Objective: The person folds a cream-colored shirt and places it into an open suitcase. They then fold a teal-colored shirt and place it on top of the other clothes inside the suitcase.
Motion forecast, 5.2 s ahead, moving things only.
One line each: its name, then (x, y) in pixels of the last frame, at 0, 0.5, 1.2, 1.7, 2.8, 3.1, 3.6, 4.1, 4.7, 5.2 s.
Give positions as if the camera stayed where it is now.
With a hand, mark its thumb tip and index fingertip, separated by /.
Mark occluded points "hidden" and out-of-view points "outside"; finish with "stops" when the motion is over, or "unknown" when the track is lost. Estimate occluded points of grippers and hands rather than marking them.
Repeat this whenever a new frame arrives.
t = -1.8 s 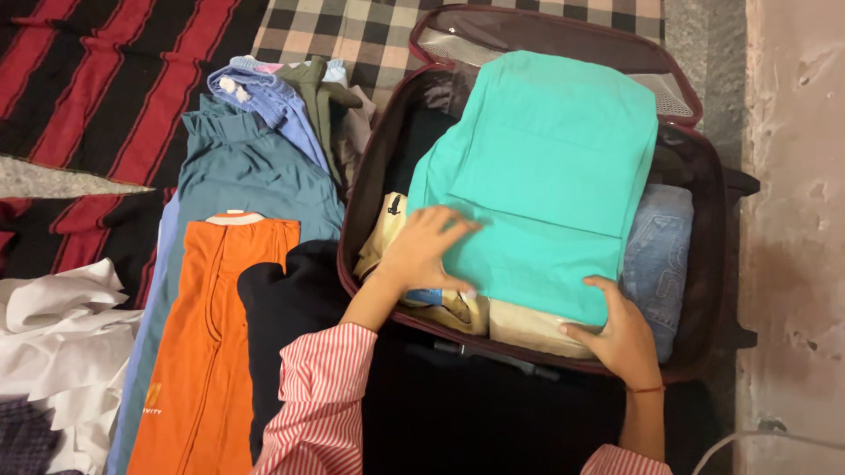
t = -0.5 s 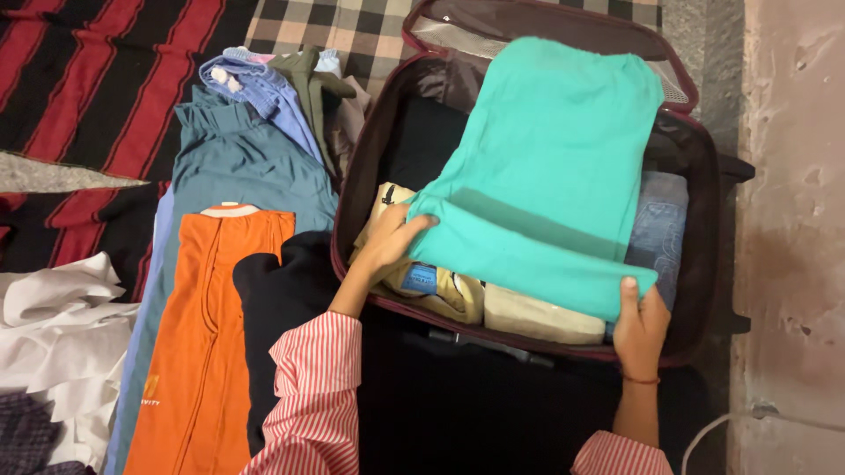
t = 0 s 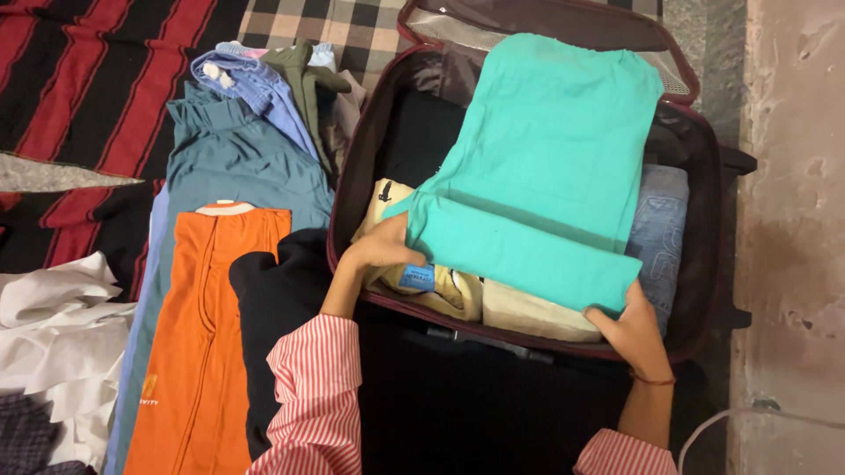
left hand: (422, 261)/(434, 213) (429, 207)/(416, 198) (431, 205)/(410, 181) (420, 189)/(416, 175) (416, 194)/(410, 175) (413, 198)/(409, 181) (440, 173)/(412, 175) (450, 172)/(434, 164) (443, 145)/(437, 151) (449, 157)/(439, 156)
right hand: (588, 303)/(608, 269) (587, 283)/(608, 268) (600, 250)/(648, 216) (607, 253)/(620, 229) (590, 264)/(610, 235) (591, 268)/(607, 242) (601, 233)/(622, 239) (600, 209)/(620, 213) (627, 196)/(611, 208) (615, 196)/(623, 193)

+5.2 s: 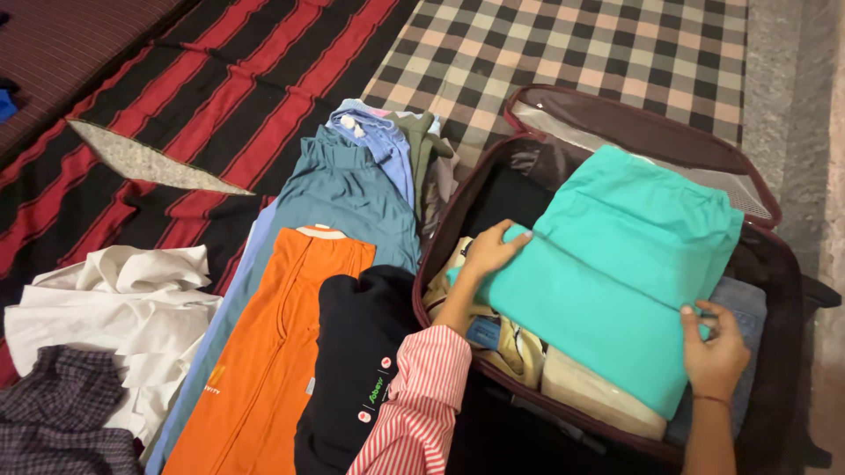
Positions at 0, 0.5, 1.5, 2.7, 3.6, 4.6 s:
teal garment: (614, 274) (610, 274) (607, 259) (621, 263) (623, 269) (629, 292)
left hand: (529, 238)/(516, 235) (522, 245)/(525, 223) (512, 236)/(508, 217) (562, 336)/(575, 284) (538, 299)/(549, 283) (493, 295)/(524, 273)
right hand: (685, 310)/(693, 309) (669, 316)/(680, 311) (601, 307)/(613, 286) (629, 311)/(650, 283) (618, 344)/(604, 314) (696, 399)/(693, 370)

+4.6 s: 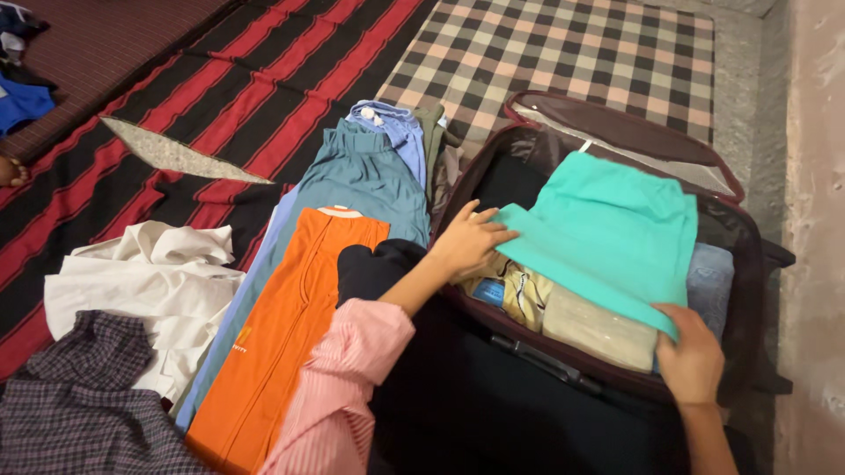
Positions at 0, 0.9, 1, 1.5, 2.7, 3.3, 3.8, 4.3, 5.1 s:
teal garment: (605, 244) (572, 267) (571, 270) (565, 267) (567, 271) (567, 267) (555, 249) (516, 238) (528, 241)
left hand: (490, 253)/(516, 234) (490, 195)/(479, 187) (504, 212)/(480, 189) (505, 242)/(482, 214) (509, 264)/(487, 262) (511, 261)/(495, 257) (504, 212)/(493, 191) (515, 200)/(491, 181) (525, 234)/(520, 204)
right hand: (662, 332)/(658, 307) (668, 275)/(683, 259) (661, 272)/(678, 262) (634, 270)/(636, 272) (632, 280)/(657, 262) (566, 254)/(585, 248) (585, 247)/(591, 238) (524, 261)/(535, 254) (545, 261)/(579, 234)

